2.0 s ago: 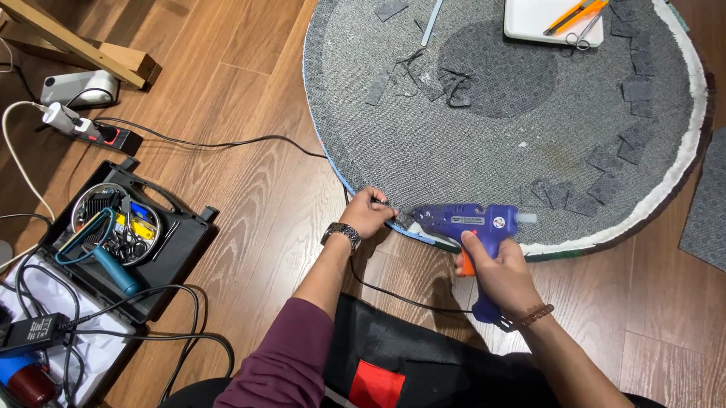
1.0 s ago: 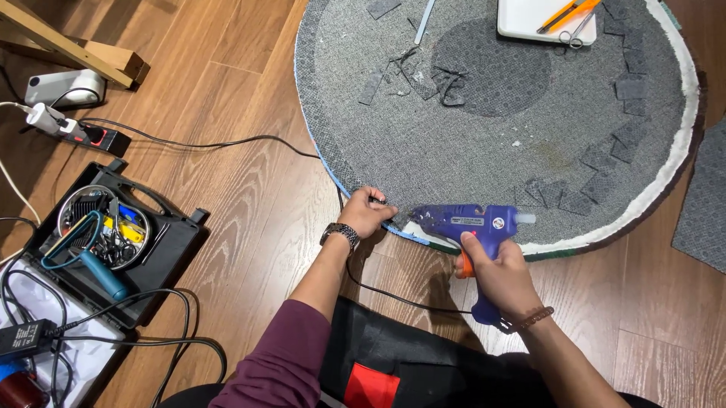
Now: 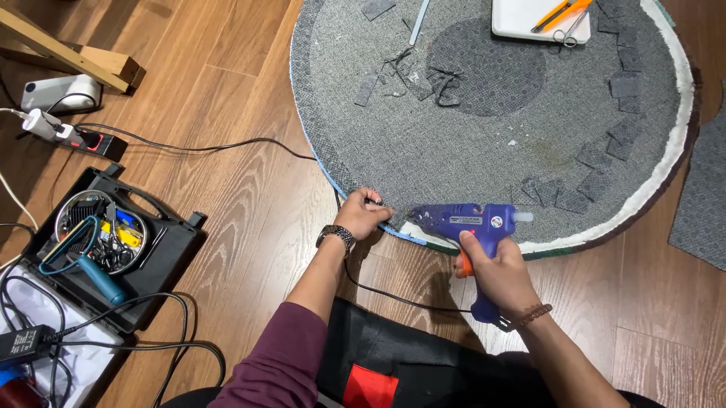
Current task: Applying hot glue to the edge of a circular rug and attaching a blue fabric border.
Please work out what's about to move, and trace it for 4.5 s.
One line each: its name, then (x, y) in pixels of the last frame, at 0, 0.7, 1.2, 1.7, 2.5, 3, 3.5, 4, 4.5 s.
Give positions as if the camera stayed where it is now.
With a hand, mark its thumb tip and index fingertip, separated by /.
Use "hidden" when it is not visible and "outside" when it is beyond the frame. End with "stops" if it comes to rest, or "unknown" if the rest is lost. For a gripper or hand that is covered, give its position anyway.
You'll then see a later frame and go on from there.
blue hot glue gun: (476, 223) (506, 247) (504, 252) (506, 257) (504, 269) stops
left hand: (392, 213)/(378, 202) (393, 213)/(384, 203) (385, 234)/(392, 212) (382, 239)/(384, 201) (387, 247)/(390, 203) (395, 238)/(395, 212) (403, 226)/(399, 230) (397, 223)/(395, 226) (396, 218)/(393, 224)
right hand: (456, 231)/(449, 261) (503, 251)/(491, 265) (512, 256)/(495, 262) (513, 254)/(509, 290) (521, 294)/(512, 264) (418, 276)/(426, 247) (410, 272)/(423, 237) (413, 276)/(412, 237) (408, 279)/(407, 237)

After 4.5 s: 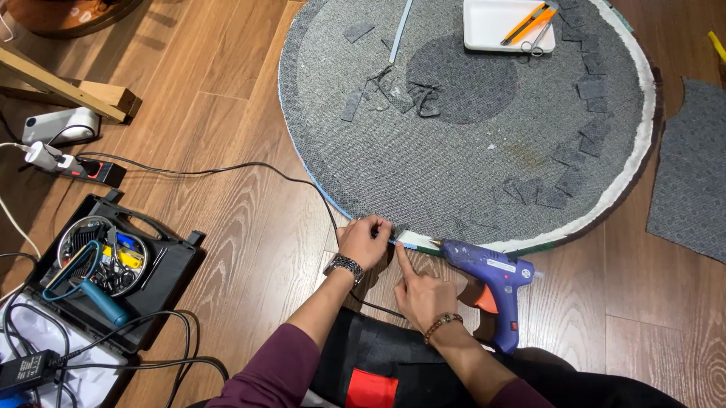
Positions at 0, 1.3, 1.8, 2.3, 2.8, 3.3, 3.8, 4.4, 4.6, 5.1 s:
left hand: (388, 225)/(386, 231) (398, 260)/(404, 223) (401, 268)/(406, 219) (406, 271)/(412, 220) (381, 246)/(372, 194) (389, 249)/(385, 196) (383, 243)/(374, 191) (380, 240)/(374, 193) (380, 239)/(374, 193) (391, 247)/(395, 199)
right hand: (404, 282)/(400, 242) (395, 294)/(401, 261) (392, 294)/(405, 298) (398, 290)/(405, 286) (405, 274)/(410, 242) (407, 272)/(413, 247) (397, 276)/(397, 264) (388, 274)/(393, 257) (388, 276)/(393, 256) (390, 281)/(390, 249)

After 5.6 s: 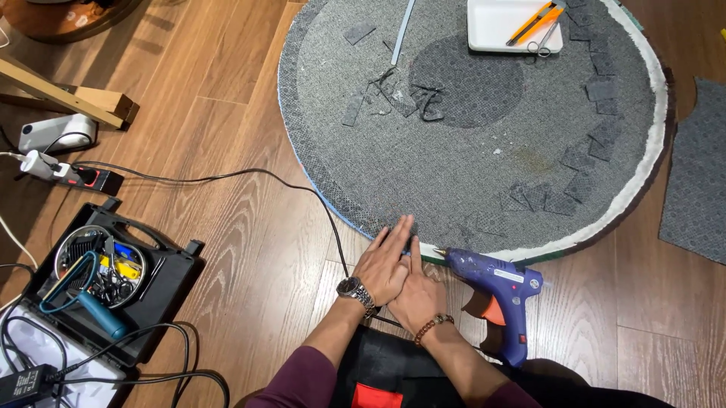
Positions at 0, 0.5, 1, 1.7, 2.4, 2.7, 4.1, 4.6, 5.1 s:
blue hot glue gun: (504, 279) (504, 279) (504, 279) (504, 279) (504, 279) (504, 279) (505, 280) (525, 266) (519, 249)
left hand: (406, 263)/(413, 217) (397, 236)/(393, 216) (395, 267)/(402, 229) (402, 268)/(408, 230) (383, 259)/(389, 226) (383, 262)/(389, 227) (415, 273)/(415, 229) stops
right hand: (386, 289)/(392, 280) (394, 284)/(409, 251) (401, 279)/(408, 238) (404, 282)/(420, 240) (385, 271)/(392, 236) (382, 269)/(393, 237) (491, 302)/(528, 299) (496, 297)/(494, 290) (505, 265)/(489, 263)

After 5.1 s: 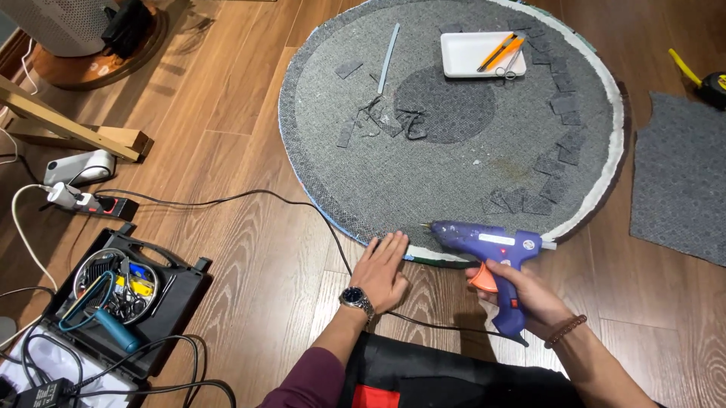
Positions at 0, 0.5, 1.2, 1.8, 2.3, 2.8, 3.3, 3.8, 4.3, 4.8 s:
blue hot glue gun: (497, 246) (495, 249) (491, 246) (482, 249) (480, 250) (480, 249) (478, 247) stops
left hand: (406, 275)/(407, 236) (401, 271)/(403, 235) (403, 276)/(401, 239) (401, 271)/(393, 226) stops
right hand: (487, 263)/(474, 263) (490, 261)/(471, 272) (483, 251)/(477, 263) (466, 256)/(468, 272) (465, 257)/(466, 272) (466, 255)/(469, 272) (462, 253)/(468, 272) stops

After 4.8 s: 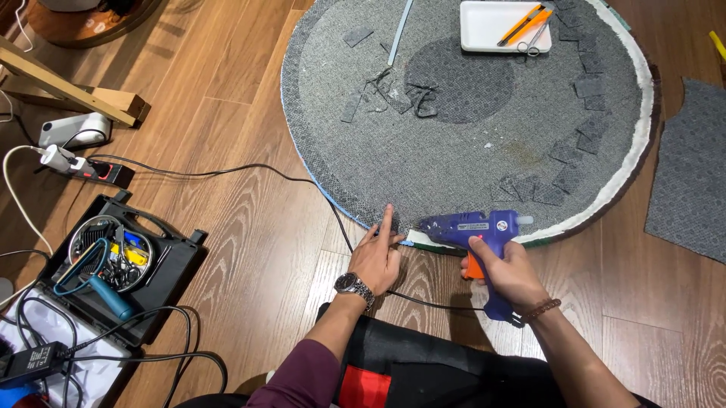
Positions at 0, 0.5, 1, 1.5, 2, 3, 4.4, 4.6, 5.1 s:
blue hot glue gun: (481, 230) (484, 232) (481, 236) (481, 239) (481, 235) (483, 232) (499, 257) stops
right hand: (458, 236)/(466, 261) (460, 240)/(469, 265) (459, 244)/(469, 270) (463, 249)/(473, 277) (456, 245)/(464, 273) (458, 244)/(463, 270) (501, 263)/(506, 287) (497, 263)/(504, 295) (511, 248)/(527, 262)

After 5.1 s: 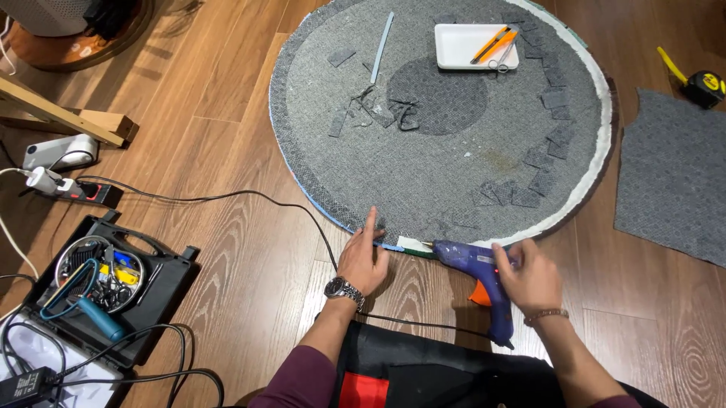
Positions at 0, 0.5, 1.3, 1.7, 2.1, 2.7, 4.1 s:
blue hot glue gun: (481, 263) (483, 265) (479, 263) (478, 263) (486, 273) (483, 264) (500, 267)
small gray fabric patch: hidden (474, 219) (472, 219) (478, 227) (457, 231) (393, 231) (404, 232)
left hand: (380, 251)/(373, 209) (383, 237)/(385, 225) (393, 239)/(390, 237) (400, 237)/(399, 236) (450, 244)/(435, 216) (386, 227)/(371, 207) (382, 234)/(376, 208)
right hand: (493, 248)/(510, 261) (474, 222)/(476, 219) (473, 241)/(481, 220) (483, 239)/(492, 223) (465, 249)/(485, 215) (467, 278)/(463, 236) (430, 230)/(432, 229)

